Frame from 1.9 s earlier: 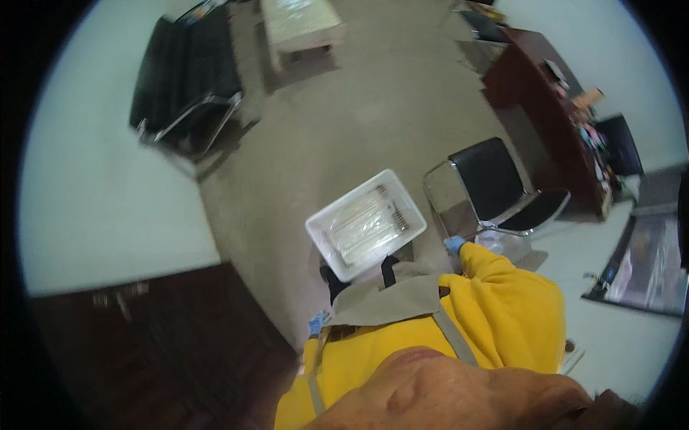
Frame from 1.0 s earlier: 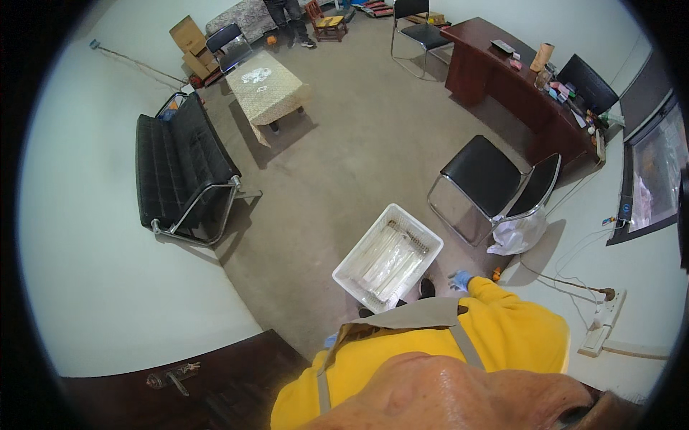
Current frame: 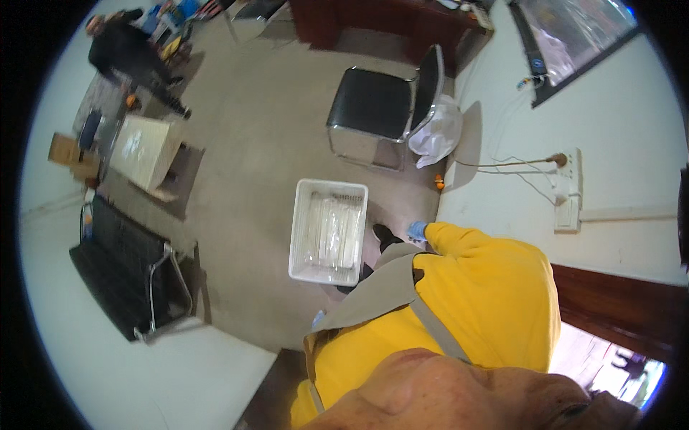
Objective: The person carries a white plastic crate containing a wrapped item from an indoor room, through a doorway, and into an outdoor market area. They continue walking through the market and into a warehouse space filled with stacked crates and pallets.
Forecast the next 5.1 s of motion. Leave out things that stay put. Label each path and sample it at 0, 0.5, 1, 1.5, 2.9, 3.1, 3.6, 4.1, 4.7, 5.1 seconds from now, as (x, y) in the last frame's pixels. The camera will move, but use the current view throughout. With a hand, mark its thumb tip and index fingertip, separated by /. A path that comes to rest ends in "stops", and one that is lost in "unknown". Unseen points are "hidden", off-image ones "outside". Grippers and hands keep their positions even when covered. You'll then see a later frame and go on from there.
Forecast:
white plastic crate with wrapped contents: (328, 231) (328, 231) (326, 236) (330, 276) (410, 369) (432, 373) (448, 410) (445, 406) (422, 411) (411, 424)
left hand: (329, 308)/(330, 309) (327, 306)/(326, 306) (322, 276)/(325, 277) (313, 324)/(319, 325) (446, 313)/(440, 308) (454, 308)/(448, 305) (490, 349)/(486, 344) (496, 365)/(494, 361) (467, 400)/(467, 396) (460, 413)/(462, 410)
right hand: (409, 238)/(413, 239) (371, 202)/(374, 199) (338, 186)/(342, 183) (362, 212)/(369, 216) (351, 394)/(348, 389) (380, 404)/(377, 399) (421, 427)/(418, 422) (410, 413)/(409, 409) (396, 403)/(391, 400) (387, 418)/(385, 414)

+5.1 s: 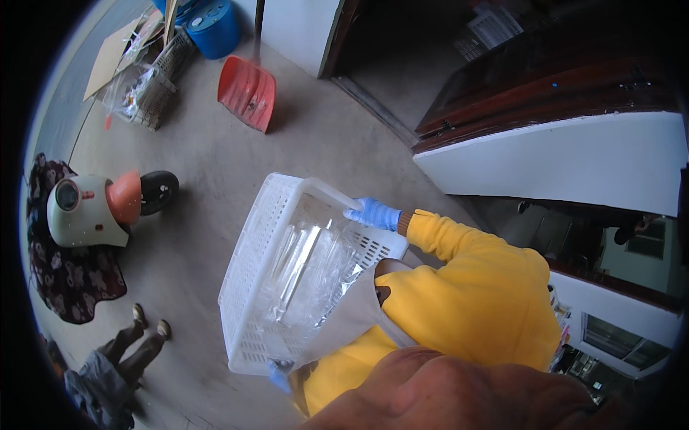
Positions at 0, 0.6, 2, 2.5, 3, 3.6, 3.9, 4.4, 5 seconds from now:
white plastic crate with wrapped contents: (305, 272) (261, 242) (283, 307) (351, 341) (342, 319) (372, 395) (386, 414) outside outside
left hand: (268, 358)/(276, 362) (210, 313)/(216, 318) (317, 374)/(322, 366) (405, 362)/(405, 355) (417, 299)/(415, 294) (439, 348)/(434, 341) (450, 378)/(447, 372) (448, 407)/(445, 400) (461, 429)/(458, 425)
right hand: (344, 213)/(344, 210) (322, 201)/(327, 197) (284, 199)/(293, 199) (281, 282)/(285, 276) (253, 291)/(258, 282) (302, 408)/(300, 398) (316, 425)/(314, 417) outside outside

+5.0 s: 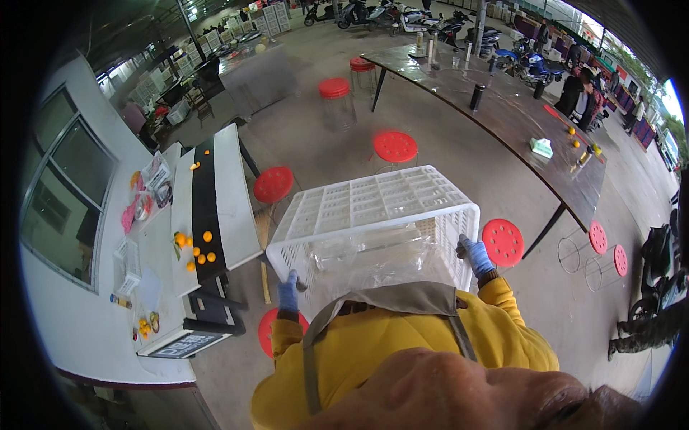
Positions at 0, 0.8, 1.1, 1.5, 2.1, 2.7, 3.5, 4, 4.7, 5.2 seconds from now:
white plastic crate with wrapped contents: (375, 242) (341, 133) (325, 110) (302, 88) (295, 65) (303, 53) (336, 36) (356, 31) (379, 24) (391, 20)
left hand: (292, 270)/(297, 278) (280, 151)/(282, 158) (277, 130)/(279, 135) (264, 106)/(266, 110) (263, 78)/(264, 80) (276, 63)/(276, 64) (315, 40)/(315, 42) (339, 32)/(339, 34) (364, 26)/(363, 28) (376, 22)/(376, 23)
right hand: (461, 234)/(459, 243) (395, 130)/(396, 138) (377, 102)/(378, 108) (343, 78)/(343, 82) (324, 60)/(325, 65) (320, 49)/(320, 53) (353, 37)/(352, 39) (371, 32)/(370, 34) (393, 26)/(392, 27) (406, 21)/(406, 22)

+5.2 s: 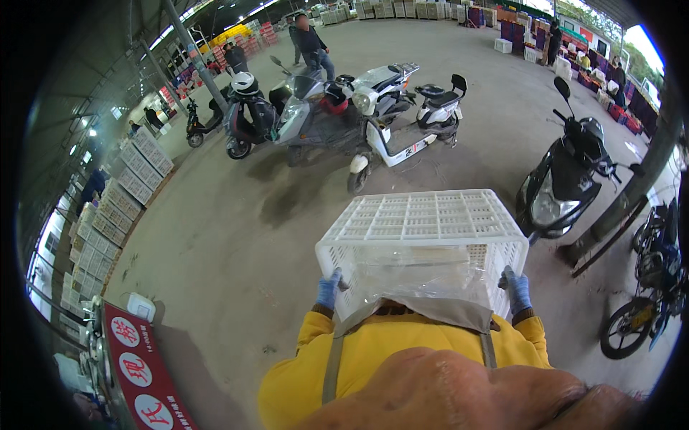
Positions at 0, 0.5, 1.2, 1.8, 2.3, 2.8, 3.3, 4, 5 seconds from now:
white plastic crate with wrapped contents: (422, 256) (439, 165) (441, 149) (423, 158) (413, 158) (409, 165) (377, 177) (363, 214) (360, 222)
left hand: (342, 268)/(344, 275) (377, 161)/(379, 169) (394, 152)/(395, 159) (372, 171)/(380, 181) (364, 180)/(373, 188) (370, 194)/(380, 203) (353, 232)/(366, 233) (381, 267)/(391, 266) (387, 270)/(396, 268)
right hand: (509, 267)/(505, 275) (504, 181)/(502, 187) (488, 144)/(489, 150) (469, 142)/(468, 151) (453, 140)/(455, 146) (442, 144)/(445, 148) (395, 139)/(401, 142) (360, 176)/(366, 176) (342, 186)/(348, 188)

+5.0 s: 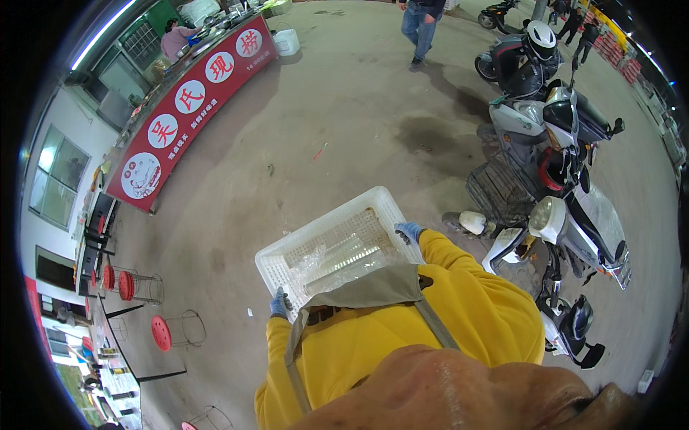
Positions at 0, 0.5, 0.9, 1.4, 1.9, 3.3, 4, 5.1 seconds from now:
white plastic crate with wrapped contents: (338, 256) (342, 251) (347, 257) (333, 252) (326, 265) (315, 267) (260, 247) (169, 226)
left hand: (279, 287)/(285, 295) (286, 283)/(291, 291) (290, 286)/(295, 294) (287, 295)/(293, 301) (289, 304)/(296, 311) (276, 306)/(284, 312) (227, 284)/(233, 290) (159, 269)/(165, 271)
right hand: (394, 226)/(396, 233) (401, 222)/(403, 230) (405, 230)/(408, 234) (393, 229)/(396, 236) (385, 230)/(390, 235) (364, 227)/(369, 231) (317, 199)/(321, 203) (189, 181)/(193, 182)

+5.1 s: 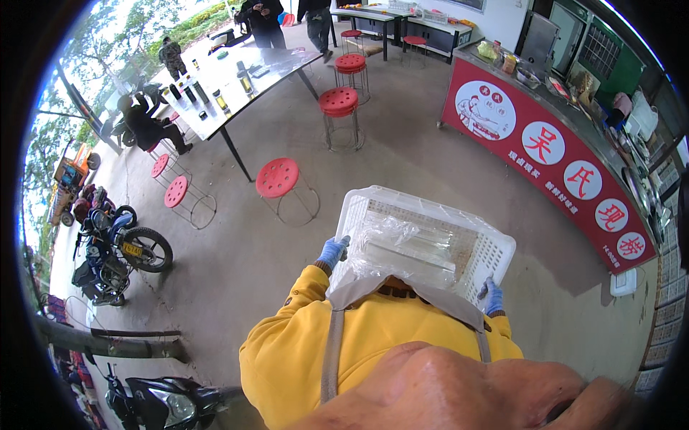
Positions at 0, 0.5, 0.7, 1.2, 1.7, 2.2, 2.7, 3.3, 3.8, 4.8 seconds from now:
white plastic crate with wrapped contents: (420, 249) (435, 158) (429, 134) (415, 91) (392, 71) (380, 53) (364, 31) (349, 22) (334, 20) (343, 34)
left hand: (349, 235)/(348, 243) (372, 157)/(372, 165) (373, 136)/(373, 143) (370, 94)/(371, 101) (359, 78)/(361, 83) (348, 58)/(352, 64) (336, 37)/(342, 42) (324, 24)/(328, 28) (316, 25)/(320, 28) (367, 42)/(369, 48)
right hand: (489, 276)/(486, 283) (492, 173)/(492, 179) (482, 139)/(482, 146) (458, 93)/(459, 97) (426, 65)/(427, 68) (409, 45)/(410, 50) (383, 22)/(383, 26) (367, 15)/(367, 19) (347, 14)/(349, 15) (330, 25)/(331, 27)

